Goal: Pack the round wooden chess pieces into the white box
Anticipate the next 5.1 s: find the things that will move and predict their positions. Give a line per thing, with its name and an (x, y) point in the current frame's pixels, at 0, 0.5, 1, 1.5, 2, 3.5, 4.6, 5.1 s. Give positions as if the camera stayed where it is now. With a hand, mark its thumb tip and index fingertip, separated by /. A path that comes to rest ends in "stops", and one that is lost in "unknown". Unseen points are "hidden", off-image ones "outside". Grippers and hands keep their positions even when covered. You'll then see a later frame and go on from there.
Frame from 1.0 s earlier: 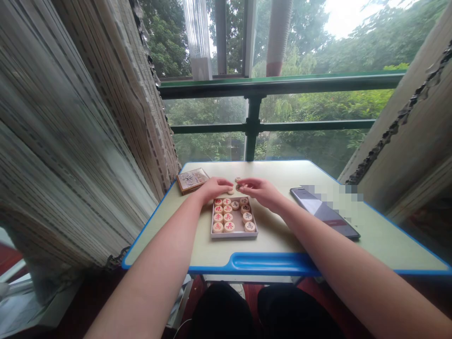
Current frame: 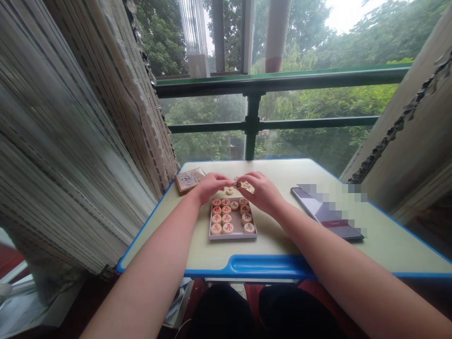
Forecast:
round wooden chess piece: (236, 183) (234, 201) stops
left hand: (235, 183)/(234, 184) (226, 174)/(226, 179) (225, 175)/(225, 180) stops
right hand: (239, 187)/(236, 182) (236, 202)/(235, 199) (233, 205)/(231, 198) (232, 205)/(232, 201) (234, 209)/(227, 197) (236, 201)/(232, 194) (246, 206)/(238, 208) (248, 194)/(242, 196)

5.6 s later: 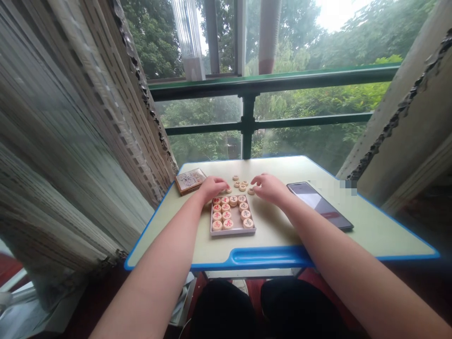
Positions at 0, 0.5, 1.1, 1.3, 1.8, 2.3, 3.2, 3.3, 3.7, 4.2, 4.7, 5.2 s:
round wooden chess piece: (237, 185) (237, 185) (237, 185) (237, 185) (237, 185) (239, 187) (238, 189) (238, 189) (239, 190) (233, 207) stops
right hand: (255, 187)/(251, 186) (252, 192)/(252, 191) (239, 205)/(233, 202) (238, 203)/(233, 200) (251, 189)/(249, 186) (242, 183)/(240, 184) (238, 187)/(237, 186) (239, 187)/(238, 187) (240, 190)/(236, 183) (234, 209)/(230, 206) (234, 208)/(234, 212) (238, 210)/(236, 214)

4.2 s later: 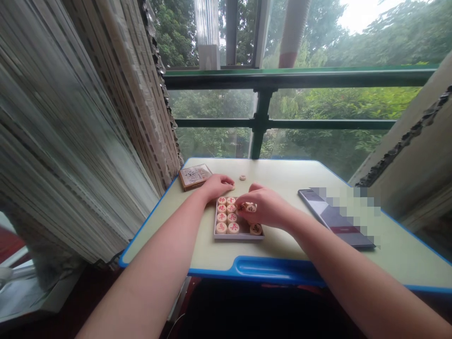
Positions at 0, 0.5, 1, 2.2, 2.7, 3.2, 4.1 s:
round wooden chess piece: (232, 188) (232, 189) (232, 188) (232, 189) (232, 189) (232, 188) (245, 183)
left hand: (235, 188)/(234, 185) (234, 188)/(234, 184) (234, 188)/(234, 184) (234, 188)/(234, 185) (234, 188)/(234, 185) (233, 187)/(234, 185) (243, 186)/(244, 174)
right hand: (241, 212)/(236, 208) (240, 211)/(240, 215) (245, 213)/(242, 218) (246, 217)/(242, 219) (249, 217)/(245, 223) (248, 215)/(246, 222) (249, 188)/(246, 181)

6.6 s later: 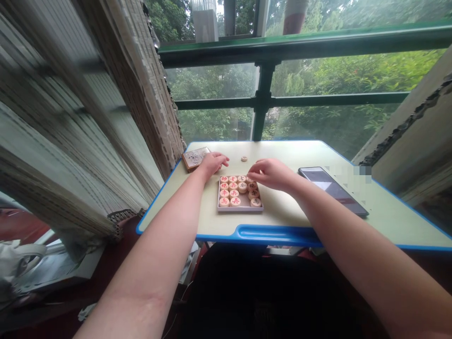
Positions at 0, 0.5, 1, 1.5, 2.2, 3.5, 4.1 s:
white chess box: (239, 194) (239, 194) (240, 190) (240, 184) stops
left hand: (225, 161)/(229, 161) (223, 162)/(223, 171) (223, 160)/(225, 167) stops
right hand: (248, 175)/(248, 178) (261, 218)/(245, 166) (258, 212)/(245, 171) (251, 186)/(246, 163) (267, 169)/(262, 163) (274, 169)/(270, 165) (260, 168)/(258, 158)

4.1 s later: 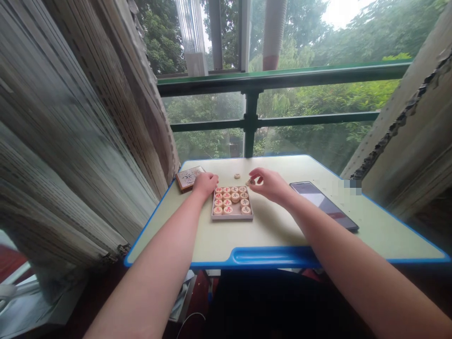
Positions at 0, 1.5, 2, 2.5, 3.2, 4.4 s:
round wooden chess piece: (249, 183) (236, 201) (235, 204) stops
right hand: (252, 186)/(249, 176) (236, 206)/(233, 202) (237, 208)/(233, 203) (240, 201)/(239, 204) (241, 205)/(237, 210) (247, 191)/(247, 189)

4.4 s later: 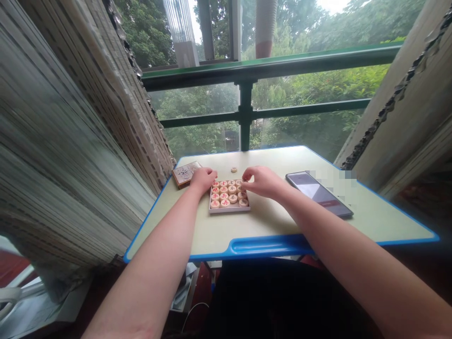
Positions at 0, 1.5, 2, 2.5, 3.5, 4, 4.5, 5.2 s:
round wooden chess piece: (244, 183) (233, 196) (233, 196) (233, 196) hidden hidden hidden hidden
round wooden chess piece: hidden hidden (248, 180) (250, 183) (233, 191) (232, 199) stops
left hand: (216, 172)/(216, 178) (216, 170)/(216, 178) (217, 172)/(216, 180) (216, 172)/(215, 180) (210, 178)/(212, 183) (206, 183)/(210, 183) stops
right hand: (243, 184)/(243, 182) (242, 177)/(239, 178) (248, 179)/(247, 178) (250, 182)/(252, 180) (236, 197)/(231, 187) (233, 207)/(233, 203) (237, 206)/(235, 207) (237, 202)/(232, 207)

